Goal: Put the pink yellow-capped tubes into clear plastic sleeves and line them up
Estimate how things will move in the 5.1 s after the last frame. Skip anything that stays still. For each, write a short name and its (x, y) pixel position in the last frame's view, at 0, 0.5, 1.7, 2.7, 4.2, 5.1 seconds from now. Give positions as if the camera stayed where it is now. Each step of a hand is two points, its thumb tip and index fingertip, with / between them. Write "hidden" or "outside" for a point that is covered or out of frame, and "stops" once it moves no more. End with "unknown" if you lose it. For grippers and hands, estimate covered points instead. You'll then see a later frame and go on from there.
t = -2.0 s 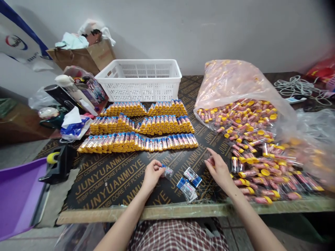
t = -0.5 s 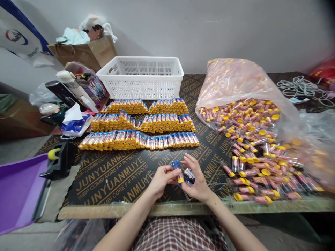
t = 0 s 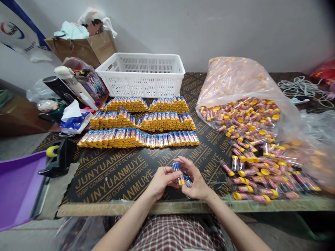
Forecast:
pink yellow-capped tube: (227, 169) (227, 169) (220, 164) (182, 171) (178, 177) (156, 143)
clear sleeve with blue header: hidden hidden (182, 176) (163, 161) (176, 172) (159, 143)
left hand: (224, 172)/(225, 175) (221, 168)/(223, 173) (219, 174)/(220, 169) (205, 154)/(204, 157) (223, 170)/(222, 170) (214, 145)/(207, 143)
right hand: (226, 183)/(222, 157) (225, 180)/(221, 155) (265, 166)/(260, 158) (230, 176)/(226, 168) (226, 182)/(224, 159) (225, 178)/(231, 152)

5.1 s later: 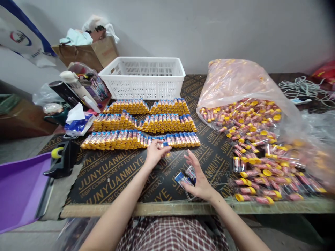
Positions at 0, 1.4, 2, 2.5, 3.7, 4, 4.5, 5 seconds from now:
pink yellow-capped tube: hidden hidden (217, 144) (217, 144) (190, 171) (190, 171) (193, 171) (185, 171)
clear sleeve with blue header: hidden hidden hidden (190, 168) (175, 166) (177, 170) (181, 180) (170, 165)
right hand: (227, 179)/(232, 153) (255, 118)/(258, 115) (265, 147)/(264, 141) (257, 158)/(255, 155) (243, 180)/(240, 172) (243, 181)/(239, 172) (245, 180)/(242, 172) (239, 183)/(235, 173)

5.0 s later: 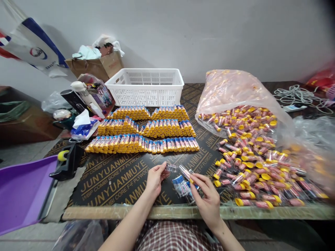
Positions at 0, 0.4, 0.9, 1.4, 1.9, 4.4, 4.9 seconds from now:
pink yellow-capped tube: (186, 173) (178, 175) (183, 186) (182, 185) (161, 140) hidden hidden
clear sleeve with blue header: (171, 168) (172, 170) (182, 181) (181, 180) (161, 140) hidden hidden
left hand: (210, 162)/(209, 166) (215, 165)/(214, 164) (229, 180)/(229, 182) (228, 179)/(228, 181) (208, 138)/(200, 136) (197, 162)/(193, 168) unknown
right hand: (237, 184)/(233, 175) (232, 187)/(224, 177) (231, 195)/(225, 169) (229, 194)/(227, 167) (240, 177)/(245, 158) (264, 134)/(265, 132) unknown

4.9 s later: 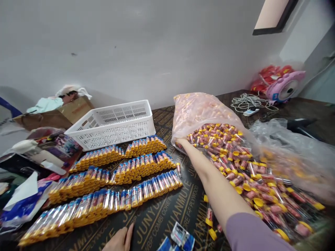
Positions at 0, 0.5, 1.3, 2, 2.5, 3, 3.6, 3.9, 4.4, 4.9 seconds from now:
pink yellow-capped tube: hidden hidden hidden hidden (176, 227) outside outside outside outside outside
clear sleeve with blue header: hidden hidden hidden hidden outside outside outside outside (141, 249) (154, 244)

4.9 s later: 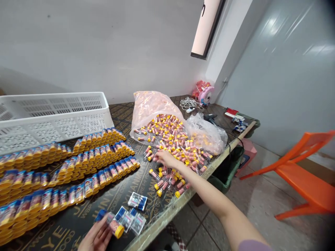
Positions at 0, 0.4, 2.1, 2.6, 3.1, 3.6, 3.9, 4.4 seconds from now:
pink yellow-capped tube: (115, 227) (106, 232) (118, 225) (102, 242) outside outside outside outside
clear sleeve with blue header: (108, 220) (99, 225) (114, 216) (95, 231) outside outside outside outside
left hand: (147, 221)/(147, 216) (148, 218)/(147, 214) (154, 215)/(151, 210) (153, 218)/(151, 212) (149, 230)/(151, 222) (145, 230)/(156, 224) (145, 231)/(155, 225) (144, 228)/(155, 223)
right hand: (201, 156)/(201, 154) (229, 130)/(232, 123) (208, 161)/(207, 146) (164, 246)/(155, 227) (160, 245)/(141, 216) (163, 247)/(138, 223) (163, 247)/(142, 219) (161, 245)/(143, 215)

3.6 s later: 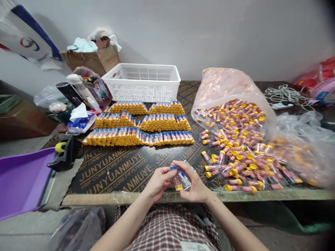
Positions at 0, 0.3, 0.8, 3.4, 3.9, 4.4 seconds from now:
right hand: (226, 188)/(217, 162) (226, 189)/(219, 161) (225, 186)/(220, 160) (272, 124)/(274, 122) outside (326, 135)/(324, 131)

